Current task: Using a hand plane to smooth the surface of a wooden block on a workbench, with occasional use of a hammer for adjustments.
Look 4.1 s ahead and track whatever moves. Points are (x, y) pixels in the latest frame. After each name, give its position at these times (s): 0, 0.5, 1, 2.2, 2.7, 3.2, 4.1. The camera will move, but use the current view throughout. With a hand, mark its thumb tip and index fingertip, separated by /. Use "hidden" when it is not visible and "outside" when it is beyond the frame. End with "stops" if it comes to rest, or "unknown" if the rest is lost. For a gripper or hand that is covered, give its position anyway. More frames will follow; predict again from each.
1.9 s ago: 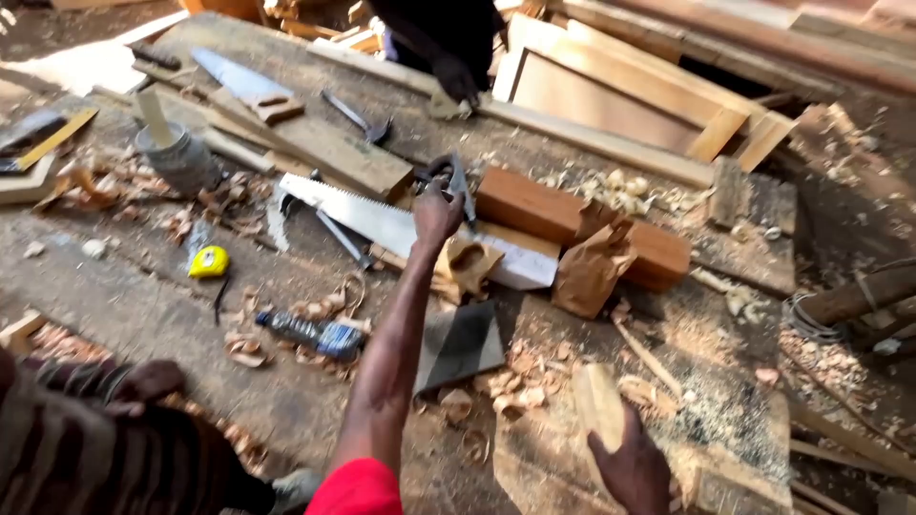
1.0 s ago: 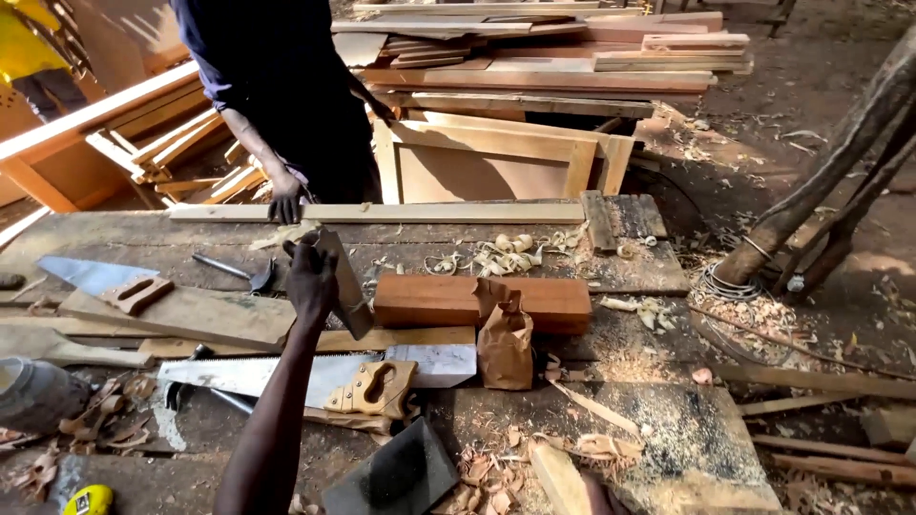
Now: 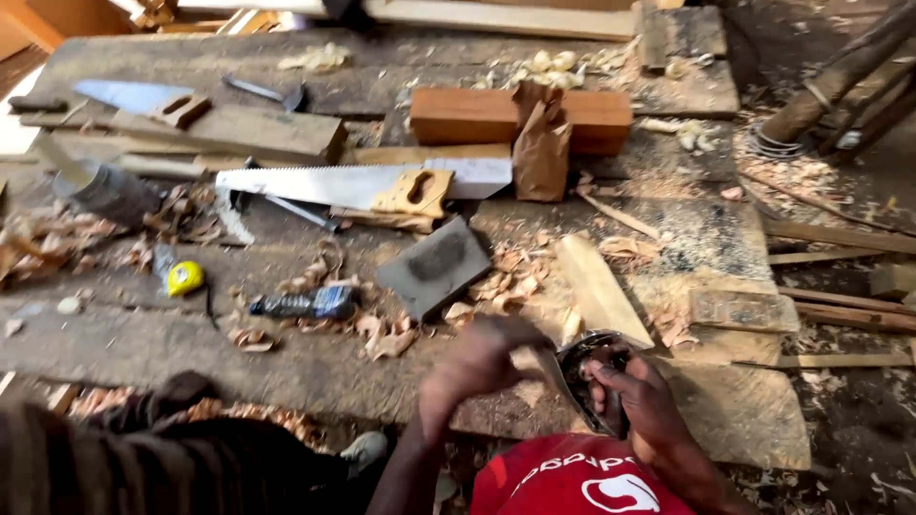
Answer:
metal hand plane: (590, 379) (579, 392) (582, 392) (574, 361) (541, 308) (583, 361) (648, 336)
gray sharpening stone: (434, 267) (434, 265) (439, 266) (470, 300) (519, 351) (442, 253) (369, 297)
left hand: (547, 383)/(559, 348) (419, 276)/(368, 268) (370, 229)/(348, 230) (467, 356)/(436, 321) (541, 409)/(523, 362) (453, 304)/(425, 273) (382, 331)/(324, 340)
right hand: (593, 366)/(589, 368) (577, 385)/(578, 349) (581, 390)/(579, 355) (595, 393)/(583, 333) (551, 322)/(551, 273) (605, 403)/(602, 341) (662, 379)/(676, 325)

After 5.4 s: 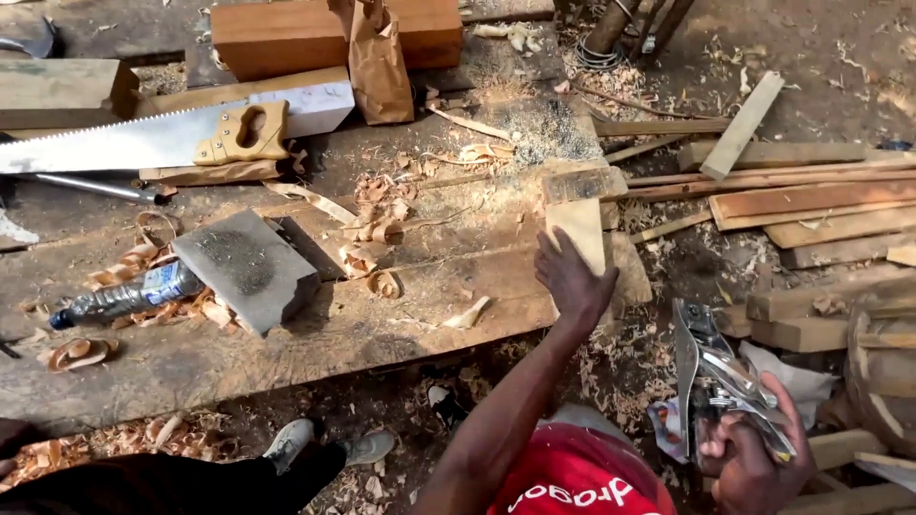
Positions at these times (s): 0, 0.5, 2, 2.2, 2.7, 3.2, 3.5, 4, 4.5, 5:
metal hand plane: (723, 386) (759, 356) (701, 329) (666, 262) (665, 328) (681, 344) (680, 182) (662, 240) (661, 346) (690, 317)
pale wooden block with angled end: (578, 243) (611, 252) (628, 248) (631, 254) (636, 239) stops
left hand: (616, 266)/(552, 228) (592, 237)/(586, 230) (609, 229)/(602, 235) (616, 229)/(606, 229) (617, 223)/(608, 224) (619, 224)/(607, 224) (619, 219)/(608, 221) (623, 220)/(612, 224) (615, 228)/(609, 231) (618, 227)/(609, 227)
right hand: (729, 416)/(762, 373) (782, 384)/(784, 333) (738, 354)/(705, 328) (707, 284)/(693, 318) (700, 332)/(692, 333) (725, 382)/(700, 350) (716, 191)/(691, 181) (700, 258)/(696, 286) (695, 371)/(683, 349) (729, 341)/(710, 320)

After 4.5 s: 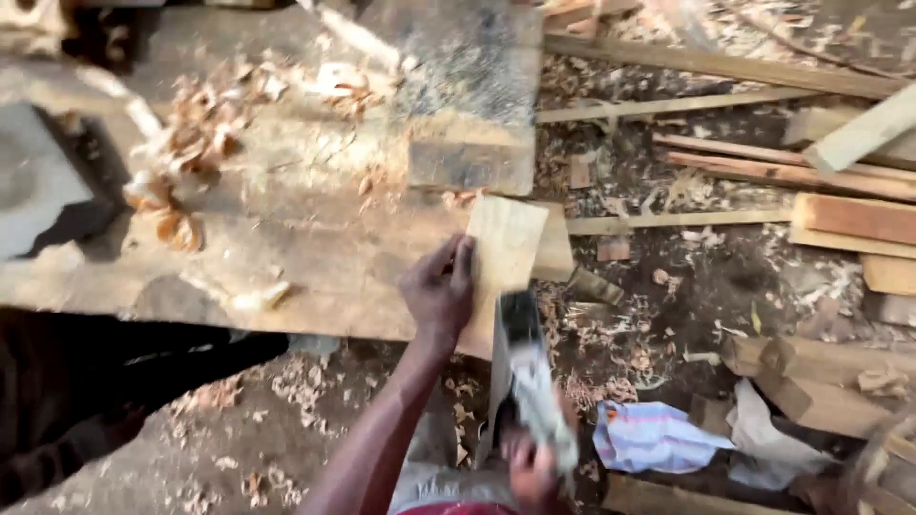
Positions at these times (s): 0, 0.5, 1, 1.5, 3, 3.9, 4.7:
metal hand plane: (530, 383) (537, 381) (629, 172) outside (539, 314) (517, 390) (516, 380)
pale wooden block with angled end: (501, 265) (510, 262) (508, 268) (496, 295) (476, 280) stops
left hand: (468, 240)/(472, 238) (476, 239)/(477, 231) (482, 227)/(479, 227) (532, 344)/(549, 261) (457, 272)/(446, 237) (460, 262)/(452, 230) (458, 263)/(451, 230)
right hand: (546, 429)/(556, 395) (559, 432)/(564, 392) (687, 177)/(635, 193) outside (557, 354)/(530, 377) (544, 462)/(535, 458) (524, 426)/(511, 451)

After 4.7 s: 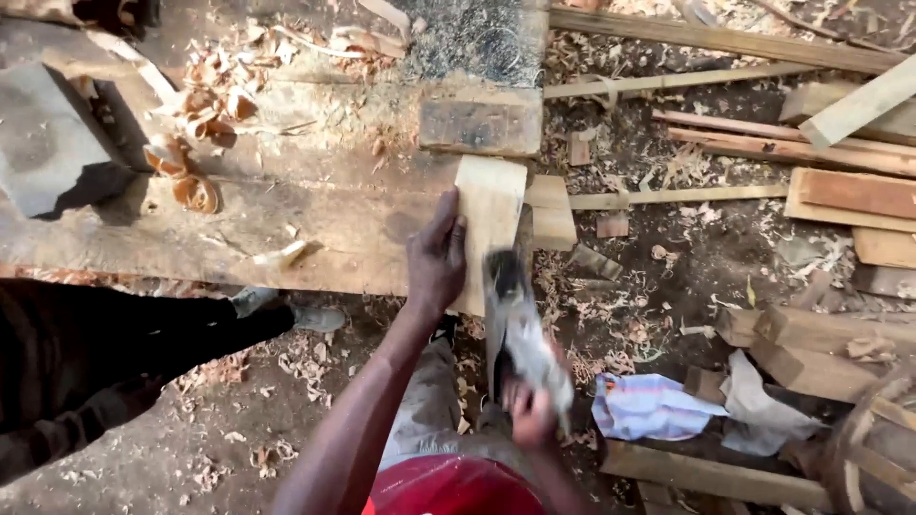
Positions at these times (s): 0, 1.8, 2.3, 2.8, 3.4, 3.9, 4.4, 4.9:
metal hand plane: (521, 340) hidden (549, 414) (519, 382) (529, 481) (538, 465) (508, 428) (468, 314)
pale wooden block with angled end: (485, 232) (429, 228) (429, 243) (429, 243) (444, 210) (446, 249) (426, 224) (419, 235)
left hand: (467, 222)/(459, 192) (438, 260)/(447, 241) (508, 418)/(543, 402) (372, 349)/(383, 358) (485, 249)/(409, 236) (453, 288)/(400, 272) (451, 267)/(411, 239) (448, 303)/(405, 248)

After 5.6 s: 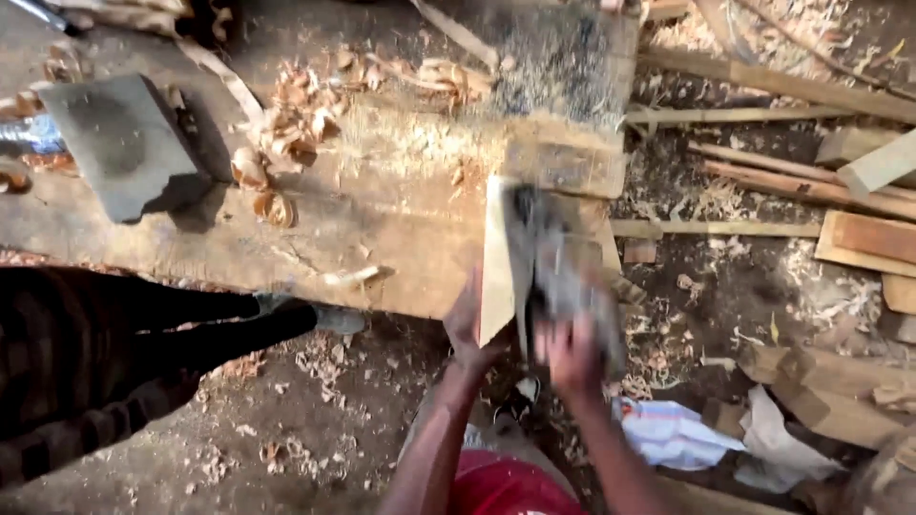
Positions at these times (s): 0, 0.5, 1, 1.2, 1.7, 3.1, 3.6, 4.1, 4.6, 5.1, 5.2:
metal hand plane: (555, 279) (541, 376) (538, 338) (543, 327) (599, 284) (678, 213) (664, 248) (642, 308) (642, 336) (642, 295) (635, 324)
pale wooden block with angled end: (498, 260) (500, 248) (504, 242) (501, 255) (498, 262) (566, 229) (562, 226) (563, 221) stops
left hand: (519, 307)/(482, 263) (510, 321)/(477, 266) (512, 293)/(481, 259) (512, 299)/(481, 263) (511, 321)/(486, 290) (574, 246)/(601, 154) (582, 269)/(586, 148) (572, 268)/(584, 150) (585, 267)/(589, 147) (574, 270)/(587, 147) (570, 270)/(585, 148)
right hand: (578, 311)/(572, 291) (569, 416)/(569, 372) (557, 375)/(556, 366) (567, 367)/(561, 352) (637, 331)/(647, 283) (721, 227)/(699, 220) (697, 280)/(699, 244) (672, 339)/(667, 326) (672, 381)/(677, 333) (673, 341)/(675, 301) (668, 371)/(673, 327)

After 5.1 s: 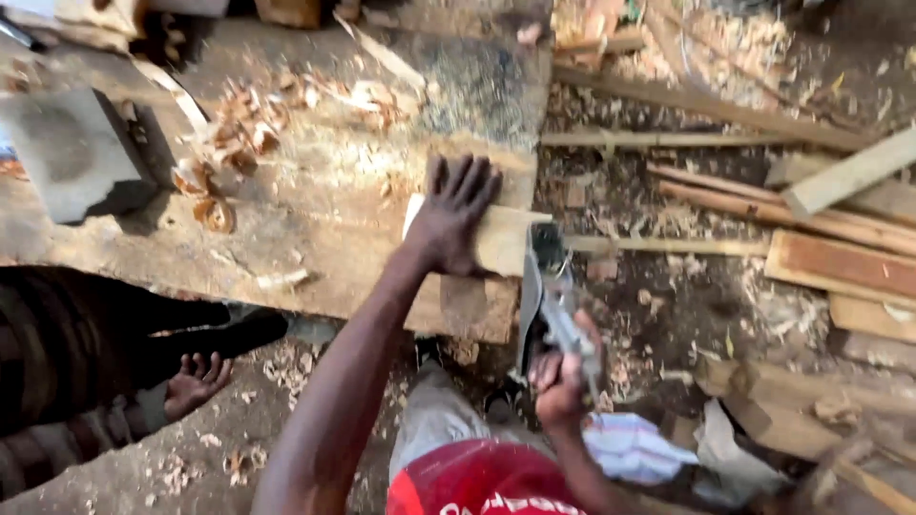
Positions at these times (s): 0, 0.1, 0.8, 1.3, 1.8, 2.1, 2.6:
metal hand plane: (552, 308) (547, 334) (552, 306) (544, 327) (570, 265) (554, 279) (534, 343)
right hand: (577, 350)/(584, 314) (572, 378)/(582, 338) (580, 338)/(587, 301) (584, 370)/(559, 376) (628, 290)/(583, 330) (586, 323)/(587, 285) (564, 390)/(573, 345)

